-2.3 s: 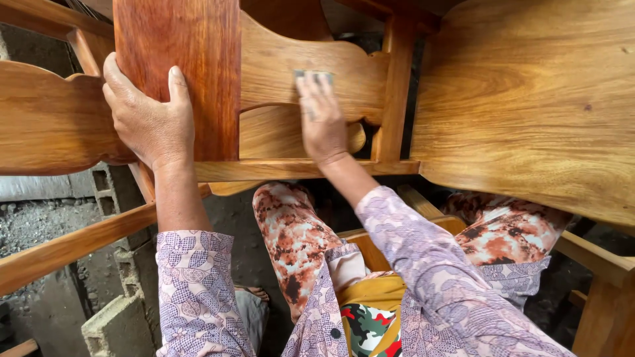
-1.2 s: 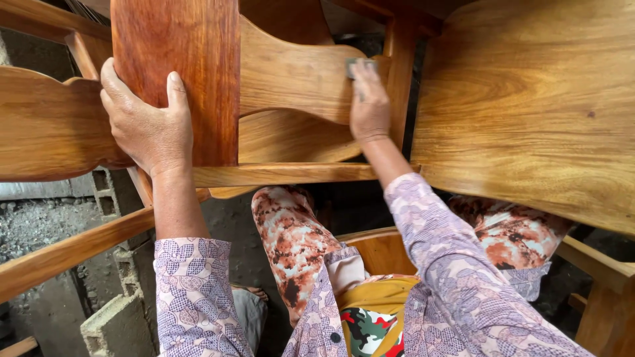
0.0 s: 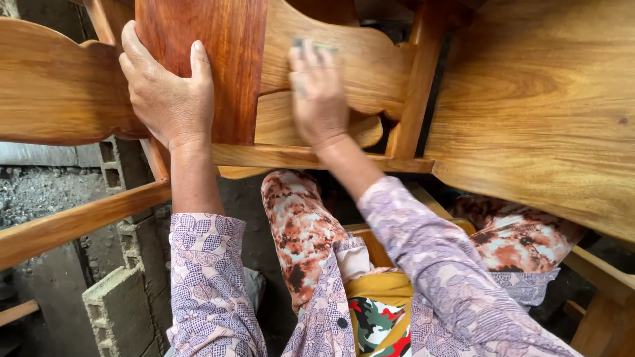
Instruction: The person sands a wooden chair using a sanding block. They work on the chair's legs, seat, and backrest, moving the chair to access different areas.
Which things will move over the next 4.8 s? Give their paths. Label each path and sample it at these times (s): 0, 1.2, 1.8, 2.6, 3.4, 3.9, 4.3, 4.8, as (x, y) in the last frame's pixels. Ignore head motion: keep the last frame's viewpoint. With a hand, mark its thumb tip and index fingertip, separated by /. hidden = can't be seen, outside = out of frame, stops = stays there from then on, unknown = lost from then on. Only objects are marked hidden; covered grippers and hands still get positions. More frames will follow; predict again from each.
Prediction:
dark gray sandpaper pad: (313, 53) (386, 93) (351, 87) (373, 78) (387, 91) (361, 85) (385, 94) (303, 84)
right hand: (299, 73)/(293, 50) (382, 104)/(379, 88) (339, 100)/(341, 81) (367, 84)/(362, 72) (384, 101)/(387, 81) (359, 94)/(360, 78) (387, 101)/(384, 87) (306, 97)/(303, 78)

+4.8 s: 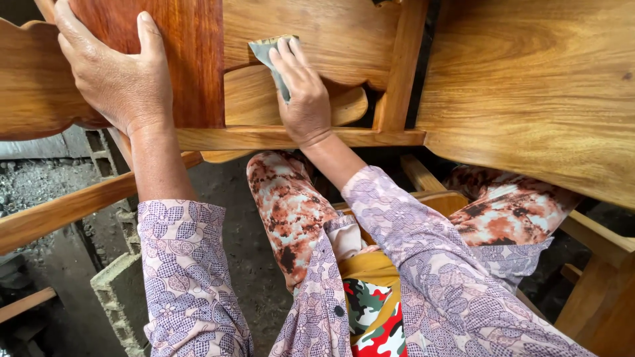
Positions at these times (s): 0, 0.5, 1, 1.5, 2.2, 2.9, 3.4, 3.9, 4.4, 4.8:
wooden chair with reddish top rail: (407, 54) (410, 54) (407, 49) (409, 47) (395, 57) (388, 55) (390, 56) (395, 55) (399, 60) (392, 56)
dark gray sandpaper pad: (273, 58) (374, 77) (279, 65) (477, 120) outside outside outside outside outside outside
left hand: (143, 17)/(62, 1) (146, 16)/(79, 1) (143, 17)/(70, 2) (143, 22)/(76, 10) (171, 72)/(105, 64) (166, 72)/(104, 64) (171, 75)/(105, 65) (177, 80)/(110, 64) (180, 85)/(109, 70) (176, 79)/(117, 73)
right hand: (278, 72)/(272, 50) (370, 88)/(372, 73) (282, 83)/(267, 69) (475, 134)/(472, 117) outside outside outside outside outside outside

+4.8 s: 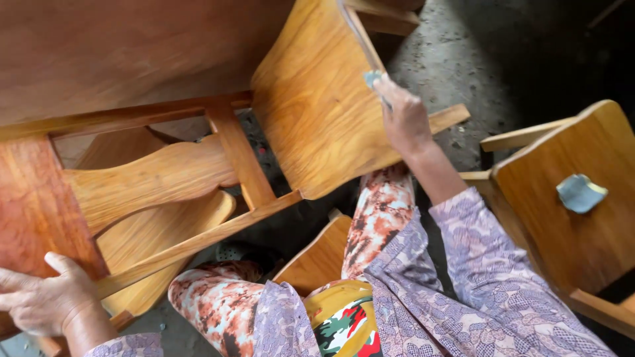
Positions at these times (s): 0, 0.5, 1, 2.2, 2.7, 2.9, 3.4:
wooden chair with reddish top rail: (238, 157) (254, 146) (254, 146) (255, 135) stops
dark gray sandpaper pad: (375, 82) (371, 163) (374, 182) (394, 75) (390, 84) (385, 59) (374, 45)
left hand: (49, 256)/outside (277, 212)/(259, 186) (361, 182)/(367, 177) (398, 92)/(399, 86) (390, 100)/(400, 94) (392, 76)/(395, 68) (370, 59)/(379, 52)
right hand: (385, 98)/(373, 80) (381, 166)/(374, 151) (391, 182)/(392, 176) (382, 149)/(414, 127) (381, 153)/(406, 133) (383, 153)/(411, 130) (387, 151)/(413, 129)

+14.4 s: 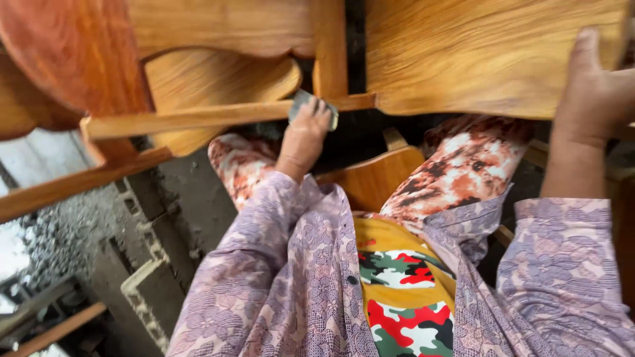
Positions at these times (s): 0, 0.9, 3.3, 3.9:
wooden chair with reddish top rail: (332, 40) (326, 14) (302, 19) (302, 19)
dark gray sandpaper pad: (313, 109) (279, 117) (172, 130) (165, 117)
left hand: (320, 119)/(328, 110) (291, 131)/(300, 123) (154, 127)/(156, 117) (131, 155)/(123, 143)
right hand: (577, 37)/(619, 25) (575, 38)/(626, 22) (390, 77)/(412, 50) (172, 121)/(165, 114)

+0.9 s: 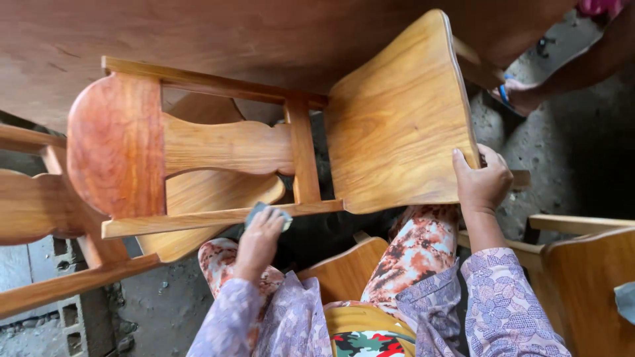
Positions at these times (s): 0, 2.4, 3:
wooden chair with reddish top rail: (303, 147) (286, 150) (286, 150)
dark gray sandpaper pad: (268, 216) (184, 224) (188, 209)
left hand: (277, 227)/(284, 220) (170, 222)/(173, 214) (146, 244)/(141, 235)
right hand: (454, 155)/(475, 146) (349, 181)/(361, 163) (193, 212)/(187, 208)

